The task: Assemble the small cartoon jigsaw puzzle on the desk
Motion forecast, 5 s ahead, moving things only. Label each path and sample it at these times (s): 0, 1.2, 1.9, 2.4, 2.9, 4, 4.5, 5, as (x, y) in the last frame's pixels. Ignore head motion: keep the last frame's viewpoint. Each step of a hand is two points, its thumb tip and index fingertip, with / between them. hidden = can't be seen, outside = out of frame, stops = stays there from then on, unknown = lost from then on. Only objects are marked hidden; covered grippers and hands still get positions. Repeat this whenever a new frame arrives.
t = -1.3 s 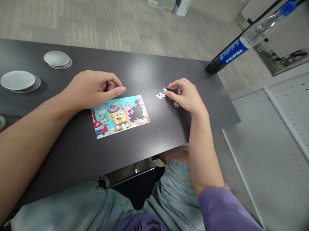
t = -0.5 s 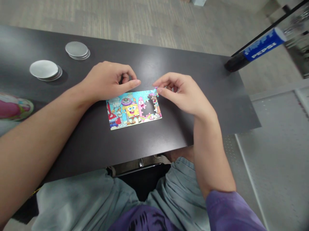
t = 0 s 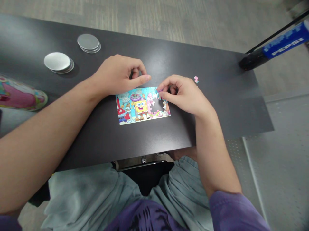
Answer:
whitish puzzle piece: hidden (195, 87) (194, 88) (188, 91) (161, 99) (159, 99) (160, 98) hidden
right hand: (160, 95)/(158, 93) (195, 92)/(196, 87) (191, 92)/(197, 89) (183, 92)/(191, 90) (154, 103)/(162, 98) (161, 101)/(159, 101) (155, 100)/(160, 97) (185, 93)/(190, 87)

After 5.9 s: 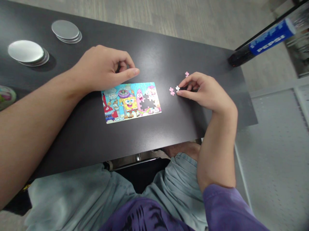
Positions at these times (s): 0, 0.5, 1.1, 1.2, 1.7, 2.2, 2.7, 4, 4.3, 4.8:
white puzzle piece: (178, 89) (155, 100) (152, 100) (152, 100) (152, 99) hidden hidden hidden hidden hidden
pink puzzle piece: (172, 91) hidden hidden hidden hidden (171, 90) (168, 94) (140, 103) hidden hidden
right hand: (174, 96)/(180, 90) (149, 106)/(158, 99) (150, 107)/(151, 101) (150, 105)/(153, 99) (146, 101)/(152, 99) (169, 92)/(172, 85) (157, 95)/(167, 92) (134, 107)/(140, 103) (166, 82)/(177, 80) (183, 99)/(190, 97)

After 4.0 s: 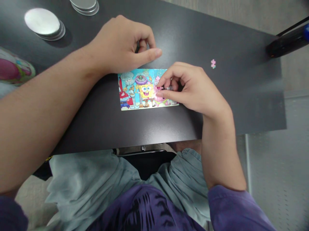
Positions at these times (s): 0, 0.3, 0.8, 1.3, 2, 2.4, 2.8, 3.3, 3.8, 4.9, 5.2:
pink puzzle piece: hidden (217, 89) (214, 89) (211, 87) (210, 92) (193, 89) (165, 92) (165, 94) hidden hidden hidden
pink and pale blue puzzle piece: (213, 64) (213, 64) (213, 64) (213, 64) (213, 64) (213, 64) (213, 64) (213, 64) hidden (201, 75) (170, 81)
right hand: (151, 95)/(157, 91) (196, 66)/(207, 66) (204, 91)/(213, 90) (206, 91)/(211, 89) (203, 95)/(210, 91) (187, 90)/(191, 92) (164, 92)/(164, 95) (163, 97)/(167, 96) (183, 75)/(188, 72) (189, 79)/(202, 73) (159, 86)/(169, 80)

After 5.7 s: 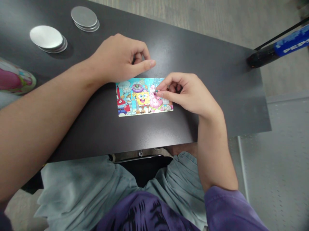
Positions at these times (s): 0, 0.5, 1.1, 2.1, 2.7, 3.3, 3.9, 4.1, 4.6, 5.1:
SpongeBob jigsaw puzzle: (144, 97) (144, 97) (144, 97) (144, 97) (144, 97) (144, 97) (143, 97) (151, 101) (211, 77) (216, 63)
left hand: (149, 64)/(146, 65) (151, 64)/(146, 65) (151, 64)/(146, 66) (151, 64)/(147, 66) (150, 65)/(146, 66) (150, 43)/(148, 63) (101, 92)/(116, 92) (99, 112)/(109, 95) (103, 114)/(103, 89) (104, 114)/(104, 85)
right hand: (150, 96)/(158, 93) (155, 91)/(158, 92) (154, 96)/(156, 94) (150, 99)/(162, 91) (151, 98)/(162, 89) (167, 68)/(167, 74) (146, 111)/(142, 88) (145, 125)/(140, 99) (203, 93)/(200, 78) (208, 77)/(214, 61)

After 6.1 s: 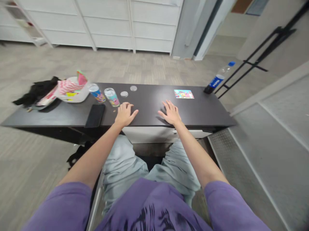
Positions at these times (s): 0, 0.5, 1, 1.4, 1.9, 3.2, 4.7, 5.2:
blue puzzle tube: (98, 94) (98, 94) (97, 93) (80, 77) (140, 103) (138, 90) hidden (94, 92)
left hand: (136, 110)/(133, 104) (100, 99)/(89, 91) (101, 95)/(93, 90) (94, 80)/(76, 72) (141, 107)/(143, 100) (142, 98)/(142, 101) unknown
right hand: (158, 111)/(161, 102) (155, 111)/(158, 104) (156, 110)/(159, 105) (156, 109)/(158, 105) (156, 108)/(158, 104) (154, 111)/(159, 103) (152, 114)/(157, 102) (151, 115)/(157, 103)

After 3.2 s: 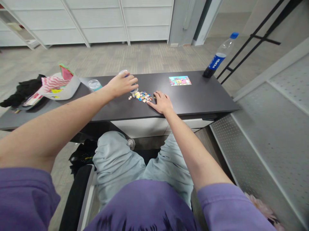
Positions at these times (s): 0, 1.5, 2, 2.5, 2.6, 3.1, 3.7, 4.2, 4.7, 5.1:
blue puzzle tube: (127, 80) hidden (82, 87) stops
pile of colorful puzzle pieces: (141, 97) (141, 97) (141, 97) (141, 97) (141, 97) (140, 97) (145, 90) (146, 88) (144, 87) (144, 88)
right hand: (148, 102)/(154, 93) (147, 106)/(152, 92) (145, 106)/(151, 94) (145, 106)/(150, 93) (144, 106)/(149, 92) (141, 102)/(143, 88) (142, 87)/(144, 81) (145, 92)/(148, 83) (149, 96)/(149, 91) (148, 100)/(148, 94)

